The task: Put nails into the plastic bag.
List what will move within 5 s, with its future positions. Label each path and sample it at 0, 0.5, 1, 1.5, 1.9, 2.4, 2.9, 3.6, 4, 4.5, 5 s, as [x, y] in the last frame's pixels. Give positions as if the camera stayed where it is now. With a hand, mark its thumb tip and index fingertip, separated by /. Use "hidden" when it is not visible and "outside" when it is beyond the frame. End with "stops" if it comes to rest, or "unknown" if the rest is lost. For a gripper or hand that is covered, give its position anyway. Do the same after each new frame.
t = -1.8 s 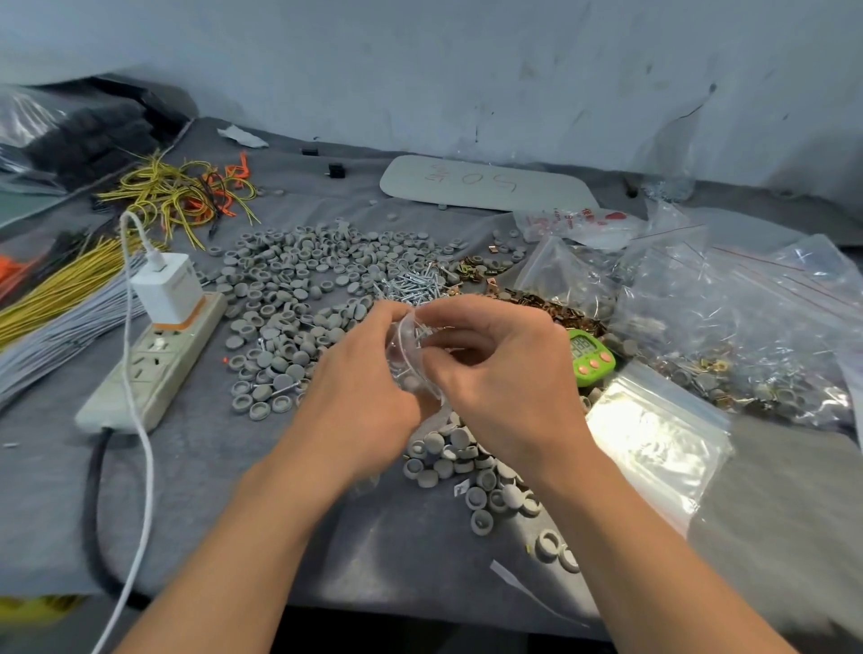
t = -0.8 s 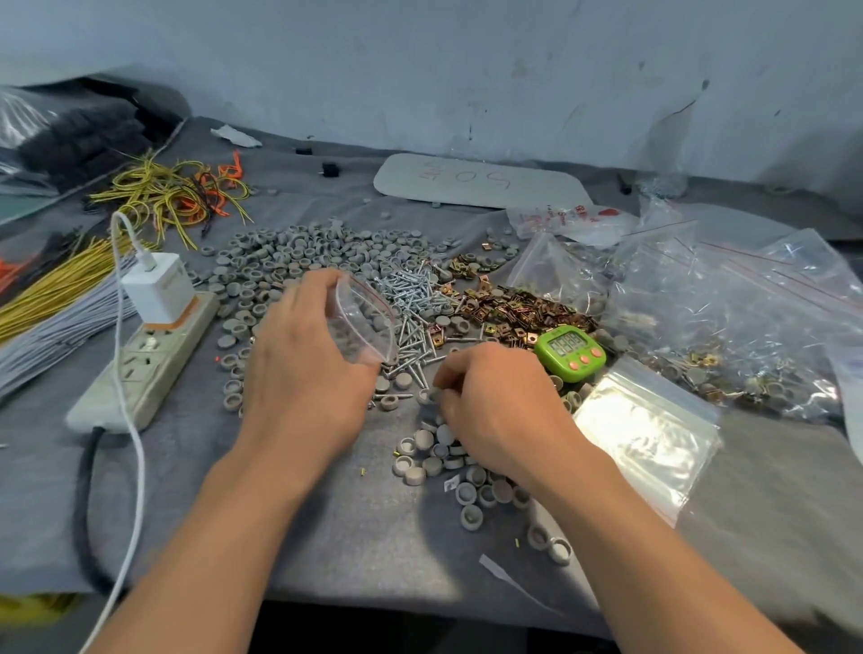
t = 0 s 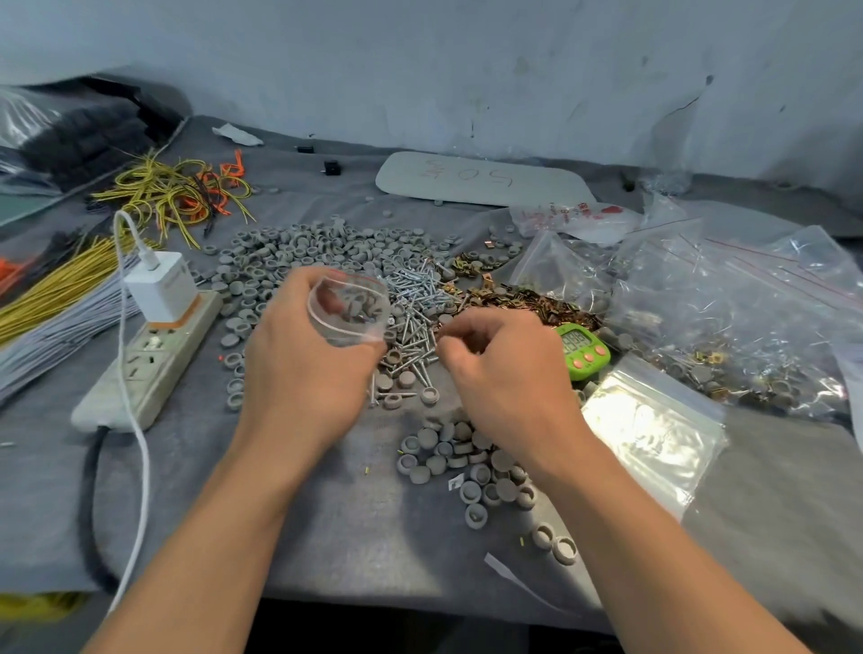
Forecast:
small clear zip bag: [349, 312] [310, 300] [360, 327] [363, 320] [319, 301] [388, 344] [310, 292] [392, 355] [339, 302] [349, 310] [390, 338]
silver nail: hidden hidden hidden hidden [390, 397] [385, 330] hidden hidden hidden hidden hidden
silver nail: hidden hidden hidden hidden hidden hidden [387, 395] [392, 330] hidden hidden hidden
left hand: [386, 330]/[350, 286] [332, 317]/[298, 272] [382, 340]/[352, 285] [395, 348]/[373, 302] [350, 321]/[318, 273] [416, 370]/[410, 301] [338, 313]/[311, 263] [405, 383]/[403, 332] [365, 333]/[346, 292] [363, 326]/[349, 285] [405, 360]/[391, 302]
right hand: [442, 337]/[429, 340] [413, 434]/[391, 406] [425, 328]/[416, 312] [445, 310]/[430, 303] [427, 414]/[408, 406] [387, 330]/[380, 319] [396, 389]/[388, 394] [393, 332]/[389, 345] [428, 352]/[440, 364] [432, 385]/[436, 399] [431, 317]/[427, 325]

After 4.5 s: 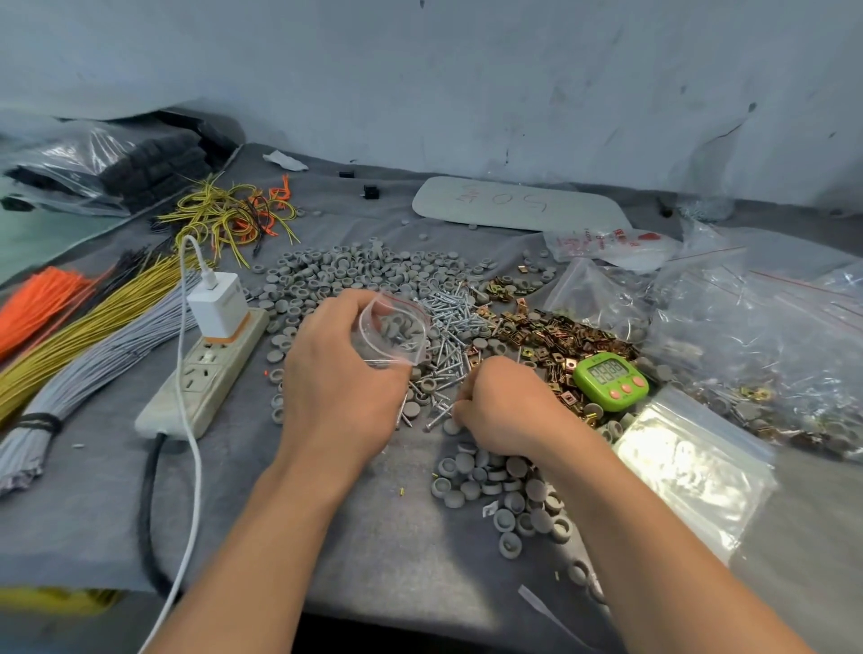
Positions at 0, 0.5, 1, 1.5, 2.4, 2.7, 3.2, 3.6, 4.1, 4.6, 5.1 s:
small clear zip bag: [391, 333] [428, 362] [392, 333] [411, 350] [360, 320] [407, 344] [412, 349] [413, 351] [410, 347] [388, 366] [392, 371]
left hand: [403, 349]/[392, 310] [442, 383]/[431, 327] [410, 357]/[395, 310] [423, 379]/[412, 312] [388, 341]/[361, 280] [423, 375]/[409, 295] [427, 378]/[414, 303] [427, 386]/[415, 304] [429, 377]/[418, 303] [402, 344]/[399, 291] [387, 321]/[427, 305]
right hand: [465, 409]/[469, 423] [470, 343]/[466, 351] [490, 355]/[475, 351] [481, 354]/[471, 360] [473, 406]/[460, 411] [477, 391]/[470, 389] [483, 395]/[476, 392] [497, 358]/[491, 369] [491, 322]/[472, 320] [483, 368]/[474, 364] [471, 348]/[468, 359]

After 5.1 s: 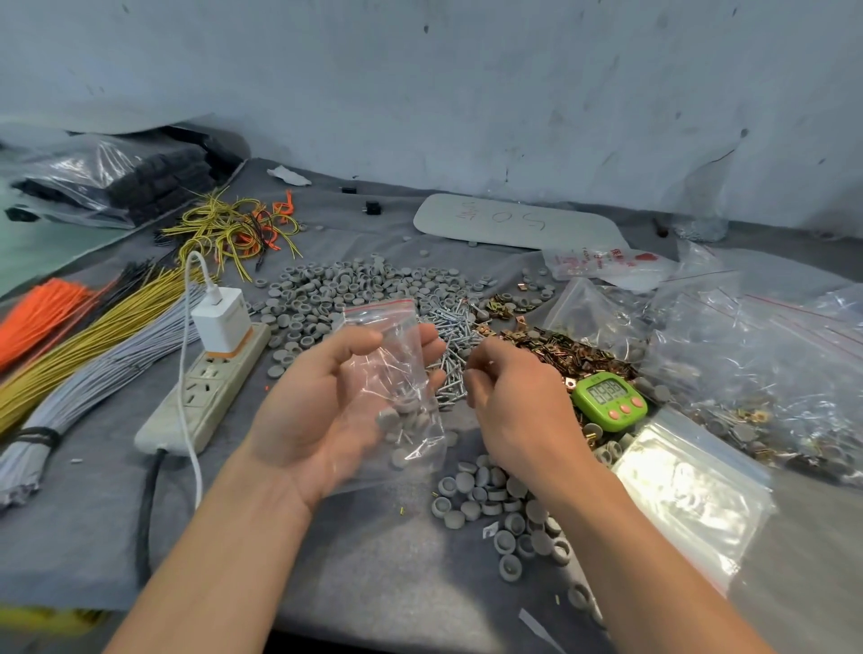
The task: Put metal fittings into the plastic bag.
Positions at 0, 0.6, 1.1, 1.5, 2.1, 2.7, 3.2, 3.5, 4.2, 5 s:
small clear zip bag: [395, 391] [403, 404] [422, 376] [388, 378] [366, 378] [401, 395] [430, 370] [432, 374] [434, 383] [438, 371]
left hand: [391, 341]/[431, 326] [408, 381]/[449, 316] [438, 409]/[454, 320] [390, 378]/[392, 302] [361, 374]/[401, 321] [390, 400]/[429, 325] [437, 373]/[435, 358] [452, 411]/[445, 378] [439, 420]/[453, 393] [464, 407]/[454, 378]
right hand: [473, 367]/[469, 378] [475, 383]/[471, 390] [442, 367]/[427, 350] [472, 382]/[451, 368] [477, 333]/[469, 344] [453, 397]/[435, 363] [446, 406]/[449, 393] [448, 401]/[447, 392] [458, 404]/[453, 400] [457, 393]/[466, 391]

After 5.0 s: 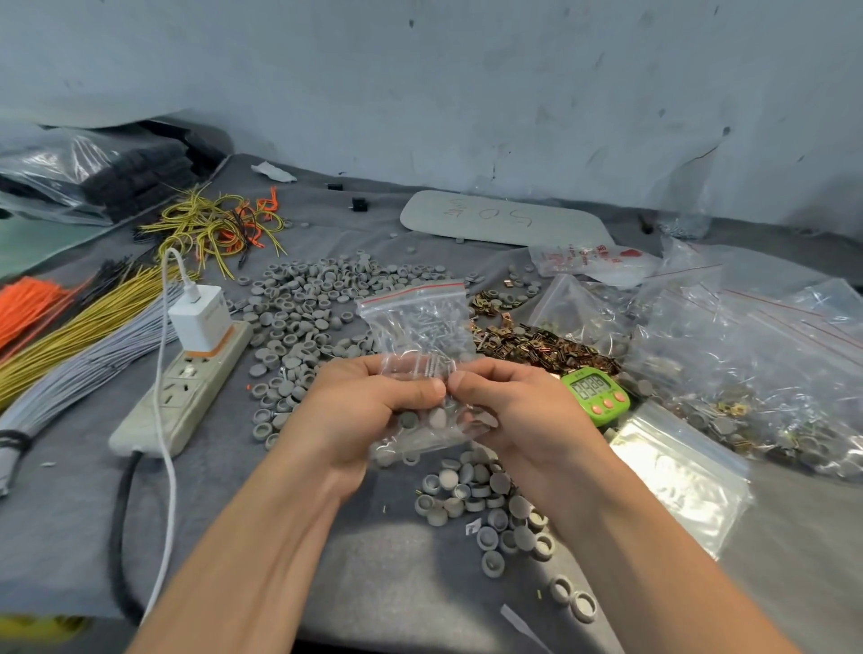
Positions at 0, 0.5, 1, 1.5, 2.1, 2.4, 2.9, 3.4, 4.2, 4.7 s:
small clear zip bag: [421, 368] [413, 379] [408, 385] [396, 378] [434, 406] [435, 397] [439, 402] [440, 403] [445, 383] [454, 393]
small brass fitting: hidden hidden hidden hidden hidden [487, 376] [482, 378] [437, 392] hidden hidden
left hand: [446, 403]/[437, 375] [403, 339]/[410, 341] [378, 324]/[401, 338] [432, 368]/[420, 330] [457, 468]/[442, 335] [467, 445]/[448, 355] [457, 451]/[451, 348] [460, 437]/[464, 330] [453, 419]/[462, 330] [462, 431]/[470, 333]
right hand: [440, 389]/[448, 387] [442, 390]/[431, 388] [438, 408]/[425, 402] [535, 386]/[511, 354] [525, 390]/[506, 394] [502, 374]/[493, 373] [472, 404]/[470, 373] [439, 396]/[425, 382] [505, 408]/[500, 415] [480, 379]/[479, 369]

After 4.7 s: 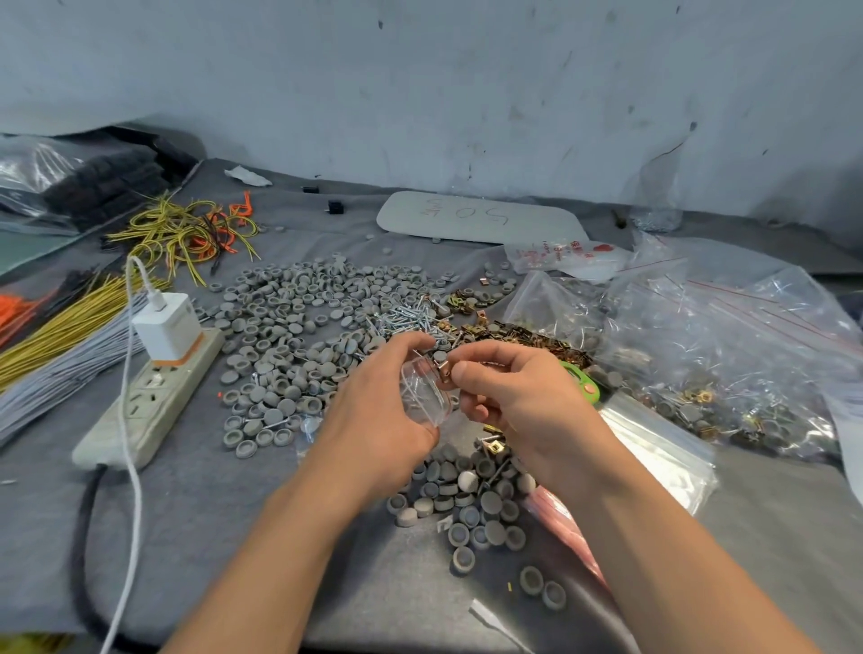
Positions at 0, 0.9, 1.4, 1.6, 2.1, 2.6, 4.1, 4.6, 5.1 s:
small clear zip bag: [425, 392] [415, 383] [423, 391] [412, 384] [419, 385] [428, 390] [421, 397] [408, 375] [423, 382]
small brass fitting: hidden hidden hidden hidden hidden [467, 376] [434, 378] hidden hidden
left hand: [434, 430]/[439, 332] [429, 419]/[432, 331] [431, 425]/[446, 338] [431, 417]/[431, 330] [431, 420]/[437, 331] [438, 426]/[449, 334] [430, 433]/[447, 337] [426, 402]/[425, 320] [436, 410]/[439, 325]
right hand: [449, 378]/[447, 367] [494, 415]/[481, 413] [439, 371]/[423, 350] [500, 367]/[483, 361] [509, 415]/[500, 424] [473, 390]/[467, 377] [436, 385]/[429, 390] [510, 404]/[499, 410] [504, 371]/[496, 396]

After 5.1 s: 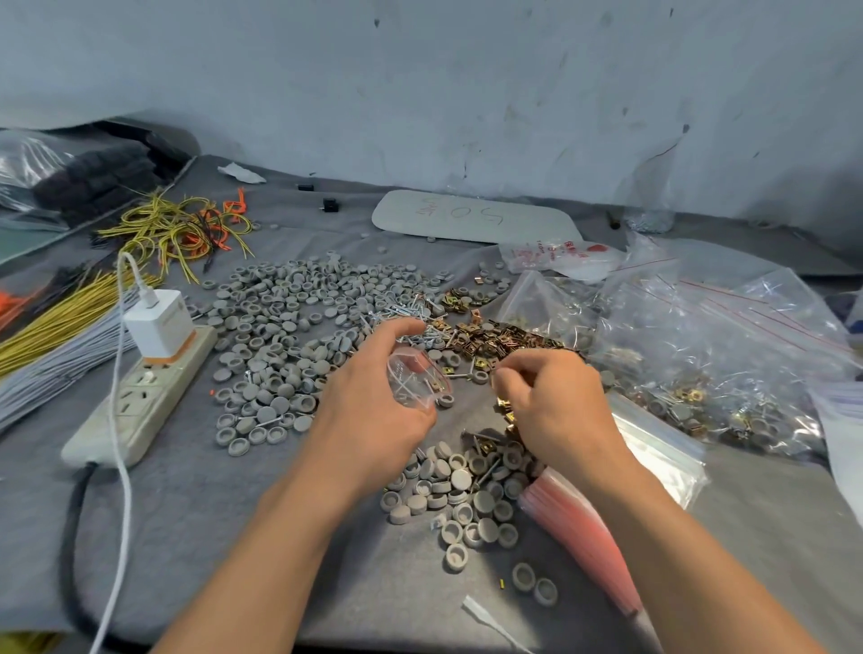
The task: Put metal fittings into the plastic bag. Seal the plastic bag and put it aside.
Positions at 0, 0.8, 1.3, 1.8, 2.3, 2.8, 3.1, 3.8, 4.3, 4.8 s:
small clear zip bag: [417, 380] [427, 399] [416, 396] [420, 400] [400, 371] [411, 378] [414, 382] [395, 365] [401, 395] [398, 397]
left hand: [430, 408]/[433, 324] [435, 434]/[469, 338] [424, 423]/[456, 342] [415, 432]/[446, 339] [412, 402]/[416, 310] [416, 413]/[428, 319] [416, 416]/[432, 323] [432, 394]/[378, 264] [391, 369]/[364, 297] [367, 341]/[357, 322]
right hand: [498, 370]/[490, 395] [435, 392]/[427, 379] [427, 382]/[426, 381] [429, 372]/[423, 366] [472, 440]/[490, 445] [490, 387]/[473, 375] [468, 385]/[471, 364] [410, 360]/[418, 361] [455, 360]/[457, 325] [440, 353]/[437, 363]

